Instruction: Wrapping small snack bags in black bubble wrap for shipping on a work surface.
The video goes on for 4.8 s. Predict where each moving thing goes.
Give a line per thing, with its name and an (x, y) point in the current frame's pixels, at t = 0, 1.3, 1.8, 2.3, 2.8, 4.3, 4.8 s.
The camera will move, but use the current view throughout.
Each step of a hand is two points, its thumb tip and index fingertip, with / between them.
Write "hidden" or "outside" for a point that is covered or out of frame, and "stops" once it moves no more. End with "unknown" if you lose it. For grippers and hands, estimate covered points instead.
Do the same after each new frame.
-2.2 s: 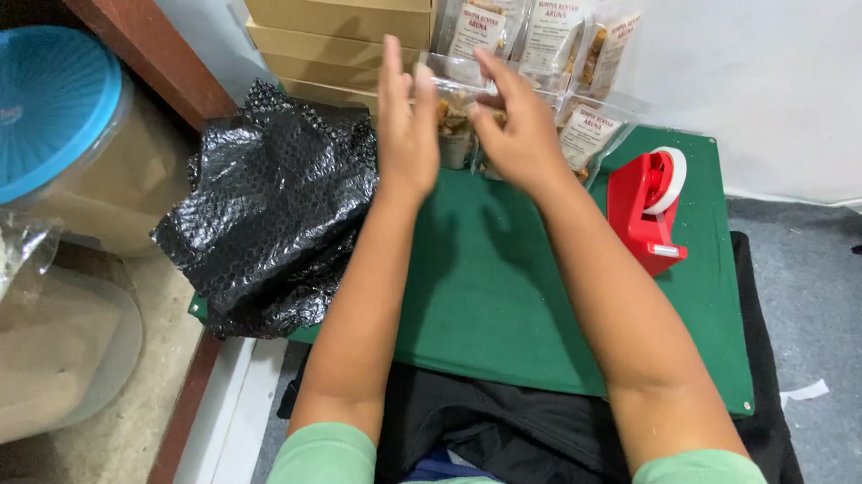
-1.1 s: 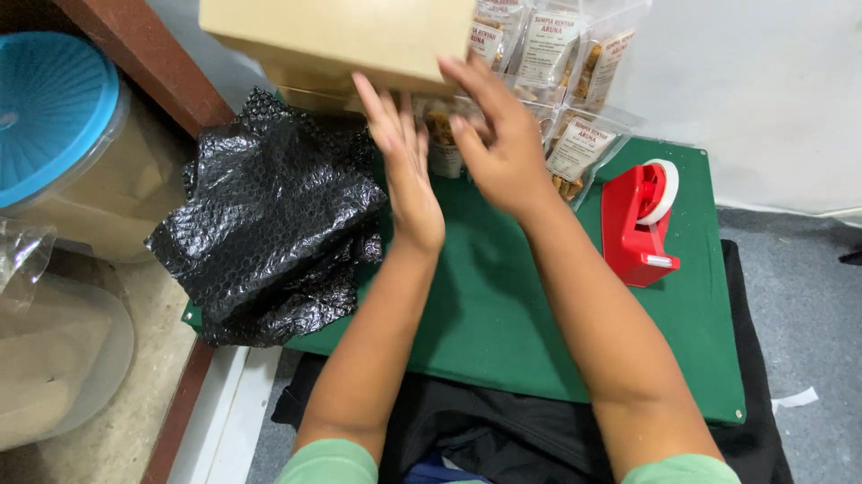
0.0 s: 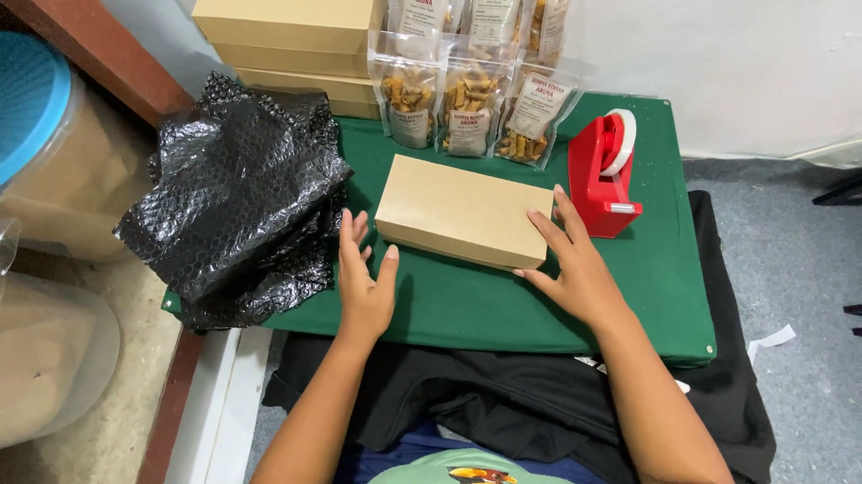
left hand: (390, 251)/(344, 212) (412, 240)/(376, 194) (411, 245)/(384, 205) (385, 256)/(365, 209) (403, 256)/(373, 204) (400, 223)/(385, 204) (404, 219)/(393, 207)
right hand: (519, 271)/(527, 213) (551, 166)/(575, 134) (568, 208)/(562, 168) (573, 240)/(535, 211) (530, 259)/(528, 202) (588, 220)/(630, 198) (596, 220)/(637, 198)

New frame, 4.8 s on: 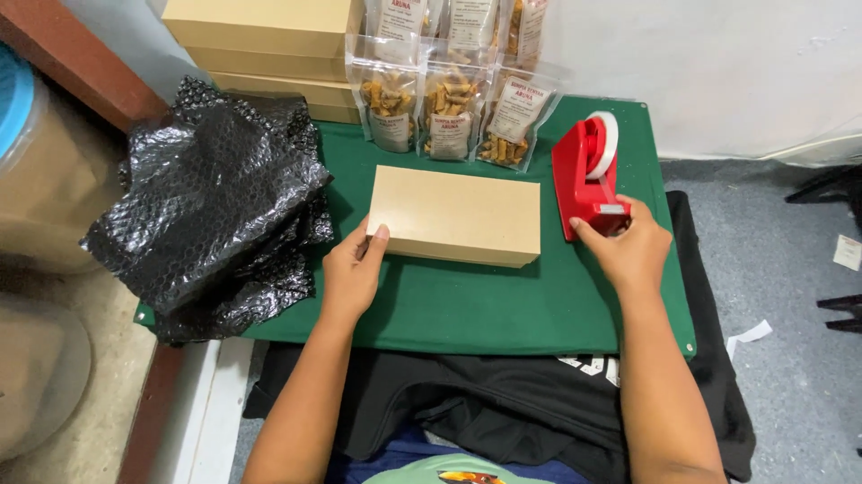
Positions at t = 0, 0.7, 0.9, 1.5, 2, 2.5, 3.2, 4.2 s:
tan cardboard box: (455, 215) (469, 175) (473, 174) (520, 179) (659, 102) (613, 129) (598, 126) (598, 126)
red tape dispenser: (589, 177) (590, 236) stops
black bubble wrap sheet: (209, 204) (209, 204) (209, 204) (209, 204) (209, 204) (209, 204) (209, 204) (194, 189)
left hand: (385, 226)/(374, 214) (388, 198)/(380, 186) (392, 197)/(383, 183) (422, 182)/(413, 163) (470, 196)/(459, 154) (461, 207)/(451, 171) (464, 213)/(456, 179) (252, 207)/(247, 196)
right hand: (578, 224)/(618, 201) (575, 288)/(618, 260) (566, 295)/(614, 263) (571, 242)/(616, 167) (642, 195)/(727, 165) (627, 186)/(680, 151) (644, 176)/(637, 151) (395, 235)/(385, 222)

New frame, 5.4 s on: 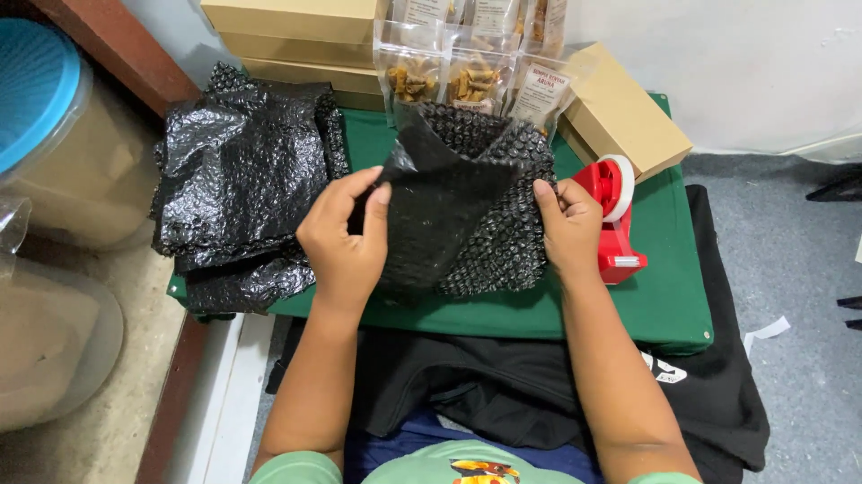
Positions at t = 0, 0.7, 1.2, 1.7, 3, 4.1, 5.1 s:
black bubble wrap sheet: (501, 222) (448, 232) (443, 232) (464, 233) (463, 228) (430, 240) (470, 217)
black bubble wrap sheet: (434, 208) (248, 147) (267, 177) (283, 170) stops
left hand: (383, 183)/(382, 173) (177, 147)/(158, 142) (287, 180)/(250, 166) (416, 222)/(420, 195) (462, 229)/(453, 188) (425, 246)/(422, 206) (448, 196)/(453, 192)
right hand: (545, 181)/(544, 203) (507, 216)/(521, 231) (502, 217)/(516, 229) (530, 208)/(535, 202) (462, 232)/(466, 195) (429, 250)/(437, 209) (512, 172)/(533, 175)

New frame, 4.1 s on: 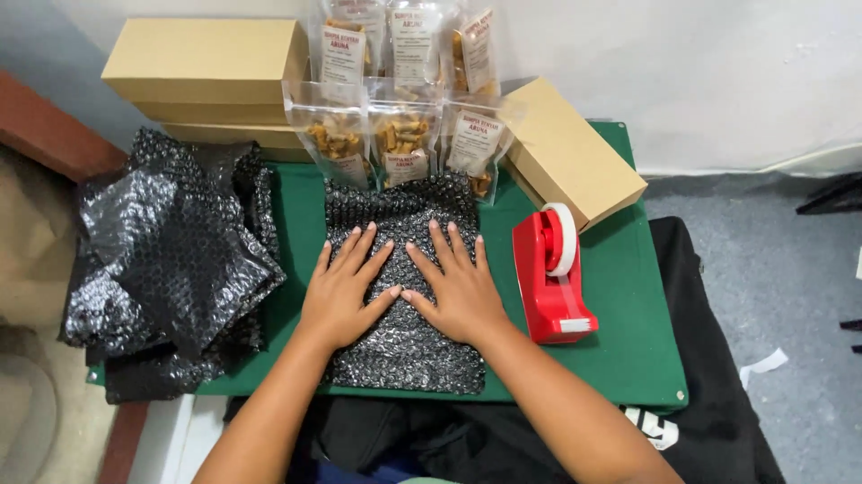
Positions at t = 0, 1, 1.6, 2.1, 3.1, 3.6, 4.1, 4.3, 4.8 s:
black bubble wrap sheet: (404, 282) (442, 254) (456, 193) (447, 260) (455, 234) (464, 241) (444, 251) (445, 249) (449, 241)
left hand: (399, 290)/(393, 246) (419, 236)/(424, 231) (366, 204)/(425, 199) (390, 197)/(392, 192) (402, 197)/(372, 156) (457, 253)/(458, 221) (450, 270)/(436, 219) (448, 244)/(431, 199) (449, 240)/(435, 196)
right hand: (403, 293)/(409, 248) (485, 201)/(508, 203) (608, 117)/(606, 98) (522, 341)/(505, 288) (526, 192)/(543, 157) (464, 232)/(479, 204) (443, 250)/(448, 205) (452, 235)/(450, 202) (452, 230)/(450, 198)

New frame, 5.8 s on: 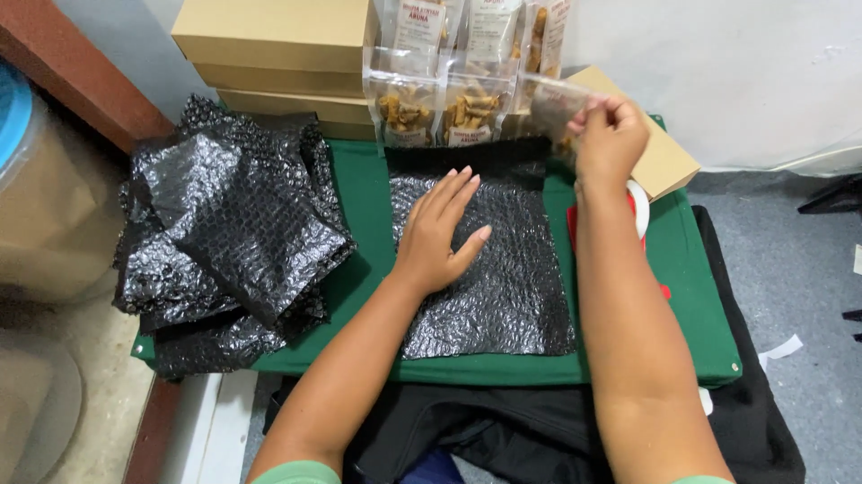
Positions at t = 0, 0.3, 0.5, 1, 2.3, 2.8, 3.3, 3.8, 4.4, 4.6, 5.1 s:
black bubble wrap sheet: (480, 250) (480, 250) (480, 250) (480, 250) (480, 250) (480, 250) (480, 250) (480, 250) (475, 255) (475, 293) (475, 293)
clear labeled snack bag: (559, 114) (584, 101) (523, 166) (480, 212) (492, 200) (481, 200) (481, 202) (524, 176) (563, 148) (521, 182) (478, 238)
left hand: (490, 230)/(479, 180) (482, 224)/(474, 177) (485, 230)/(470, 180) (461, 198)/(462, 191) (479, 217)/(472, 204) (476, 216)/(473, 206) (477, 214)/(470, 203) (467, 207)/(445, 167) (483, 256)/(477, 221) (464, 227)/(469, 203) (444, 230)/(429, 206)
right hand: (598, 102)/(591, 99) (654, 86)/(643, 91) (585, 132)/(582, 138) (507, 183)/(506, 181) (513, 192)/(521, 217) (493, 216)/(496, 203) (495, 213)/(504, 214) (567, 178)/(571, 180) (619, 149)/(625, 156) (576, 175)/(581, 174) (520, 237)/(523, 224)

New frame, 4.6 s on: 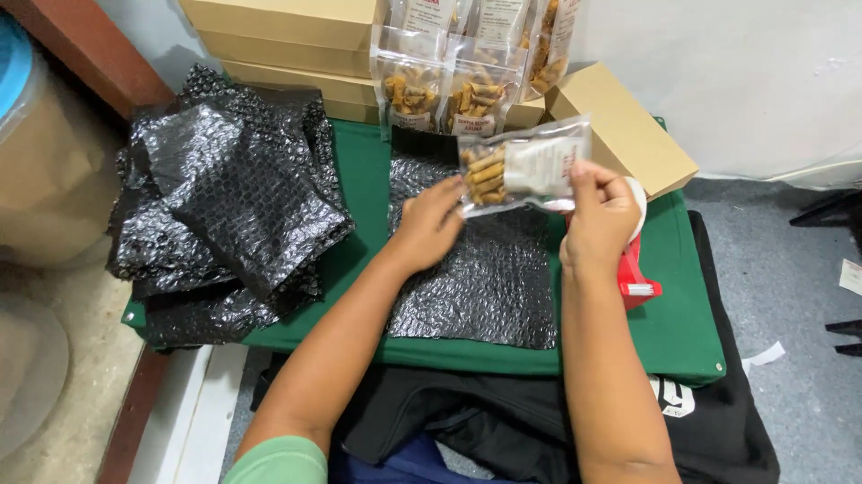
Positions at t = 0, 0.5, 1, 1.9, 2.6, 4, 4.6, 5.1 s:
black bubble wrap sheet: (471, 242) (471, 242) (471, 242) (471, 242) (471, 242) (475, 228) (480, 220) (487, 219)
clear labeled snack bag: (523, 168) (476, 221) (473, 253) (473, 260) (474, 255) (470, 248) (471, 238) (476, 236)
left hand: (463, 212)/(469, 189) (444, 213)/(430, 189) (445, 257)/(421, 218) (445, 260)/(432, 226) (456, 299)/(461, 288) (430, 280)/(435, 270) (422, 248)/(420, 238) (463, 291)/(477, 262)
right hand: (578, 165)/(582, 165) (518, 225)/(521, 213) (520, 259)/(519, 244) (518, 263)/(523, 238) (505, 273)/(503, 270) (502, 265)/(502, 260) (499, 257)/(510, 256) (528, 250)/(534, 237)

